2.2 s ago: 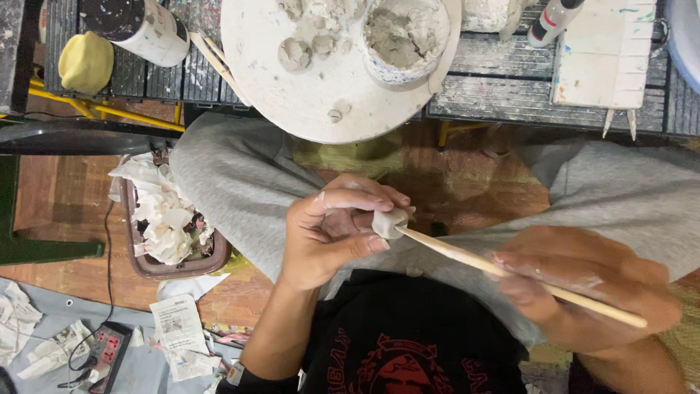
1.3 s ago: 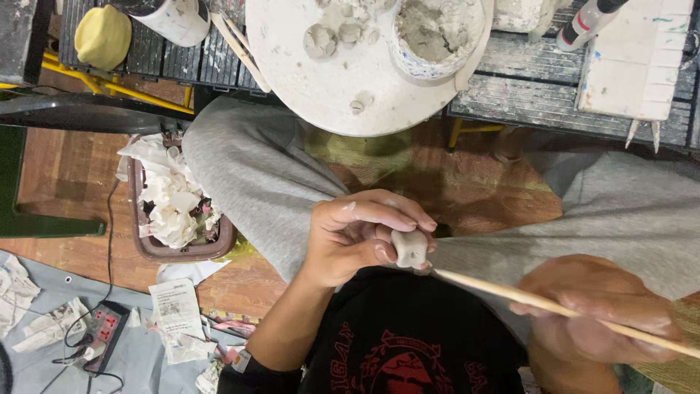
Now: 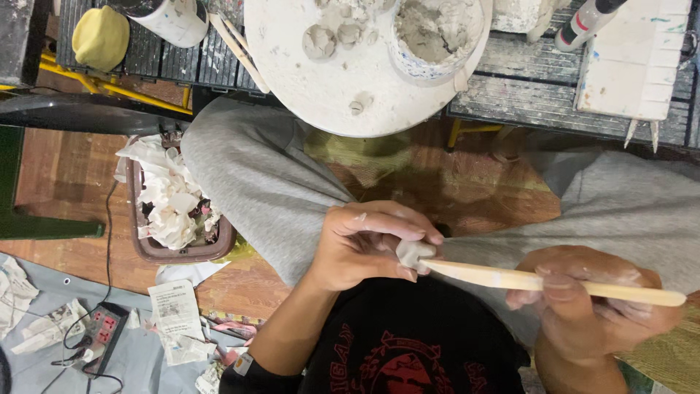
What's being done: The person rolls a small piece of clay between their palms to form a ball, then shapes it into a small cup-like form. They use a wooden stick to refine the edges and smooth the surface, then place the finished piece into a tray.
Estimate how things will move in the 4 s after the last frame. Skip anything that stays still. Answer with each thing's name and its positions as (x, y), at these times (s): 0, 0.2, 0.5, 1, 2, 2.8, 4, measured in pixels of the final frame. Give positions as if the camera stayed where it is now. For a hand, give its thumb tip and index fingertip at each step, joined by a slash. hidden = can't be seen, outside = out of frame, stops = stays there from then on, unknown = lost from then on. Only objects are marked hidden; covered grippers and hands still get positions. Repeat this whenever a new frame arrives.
small squarish shaped clay piece: (415, 254) (414, 257) (419, 263) (414, 280) (419, 298) (430, 269) (428, 291)
wooden sculpting stick: (552, 283) (569, 287) (576, 294) (570, 294) (568, 297) (563, 315) (579, 334)
left hand: (408, 274)/(417, 233) (408, 271)/(416, 235) (409, 277)/(423, 240) (395, 280)/(421, 259) (403, 284)/(429, 289) (430, 289)/(427, 256) (414, 302)/(436, 265)
right hand: (558, 270)/(573, 268) (567, 272)/(569, 271) (567, 276)/(569, 277) (557, 275)/(561, 274) (539, 297)/(549, 285) (583, 309)/(585, 296) (577, 332)/(575, 320)

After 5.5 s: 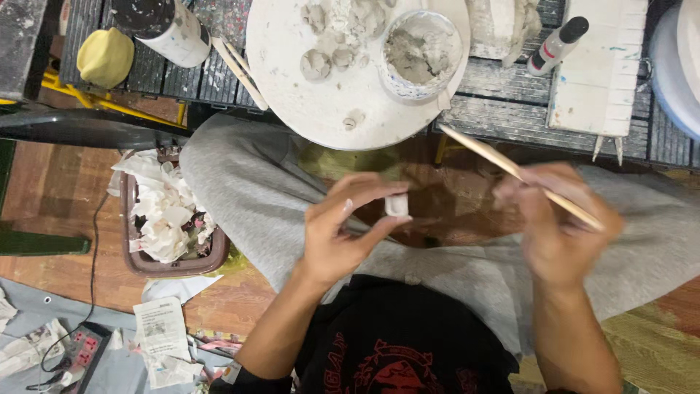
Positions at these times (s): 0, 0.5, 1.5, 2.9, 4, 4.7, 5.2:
small squarish shaped clay piece: (397, 204) (394, 201) (435, 226) (463, 258) (459, 258) (460, 262) (476, 254)
wooden sculpting stick: (521, 175) (395, 126) stops
left hand: (406, 224)/(400, 190) (401, 214)/(388, 184) (421, 214)/(427, 189) (472, 350)/(466, 271) (471, 354)/(468, 264) (448, 266)/(460, 247) (455, 262)/(453, 204)
right hand: (526, 194)/(524, 184) (389, 157)/(391, 127) (428, 242)/(445, 204) (442, 266)/(464, 235) (447, 278)/(462, 236) (466, 296)/(447, 244) (472, 279)/(472, 240)

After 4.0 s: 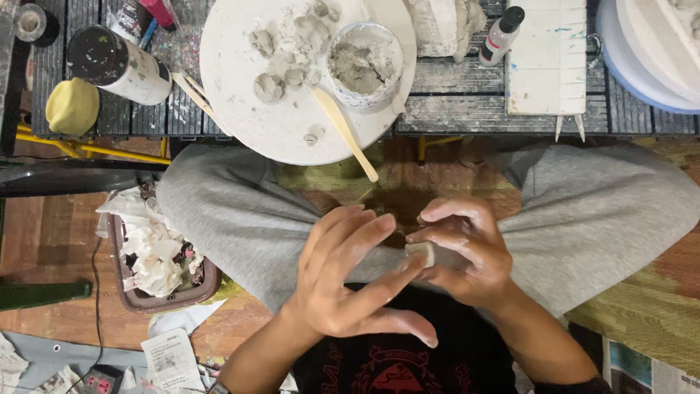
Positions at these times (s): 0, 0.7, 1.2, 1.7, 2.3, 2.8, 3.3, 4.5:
small squarish shaped clay piece: (420, 254) (420, 257) (439, 246) (530, 219) (587, 222) hidden hidden hidden
left hand: (435, 345)/(417, 259) (411, 262)/(413, 243) (417, 258)/(401, 203) (460, 251)/(466, 213) (466, 242)/(473, 213) (477, 245)/(486, 217) (472, 238)/(474, 221) (284, 105)/(262, 76)
right hand: (411, 274)/(420, 232) (430, 289)/(409, 241) (439, 272)/(434, 234) (516, 233)/(553, 208) (563, 231)/(600, 211) outside outside (328, 172)/(334, 150)

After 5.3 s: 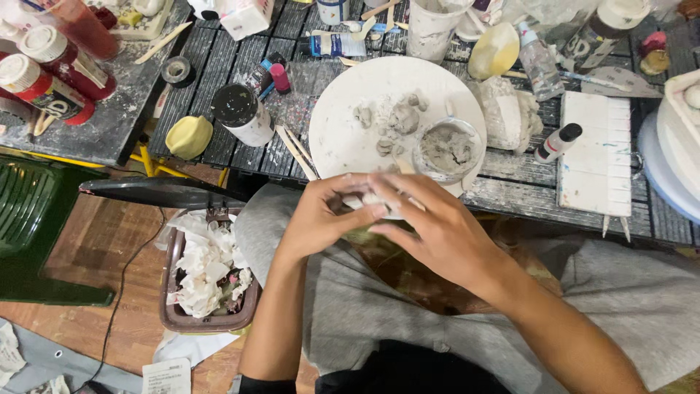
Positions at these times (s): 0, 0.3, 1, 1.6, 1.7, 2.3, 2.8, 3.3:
rounded lump of grey clay: (372, 202) (387, 204) (392, 208) (385, 197) (388, 188) (397, 207) (432, 298) (478, 321)
left hand: (375, 211)/(379, 187) (386, 218)/(394, 199) (390, 217)/(399, 200) (391, 203)/(394, 194) (392, 197)/(392, 186) (381, 201)/(408, 190) (443, 286)/(442, 254) (442, 331)/(425, 236)
right hand: (375, 233)/(373, 178) (393, 226)/(393, 190) (398, 226)/(398, 198) (398, 219)/(399, 186) (398, 211)/(400, 178) (401, 226)/(405, 198) (456, 306)/(445, 229) (537, 340)/(474, 300)

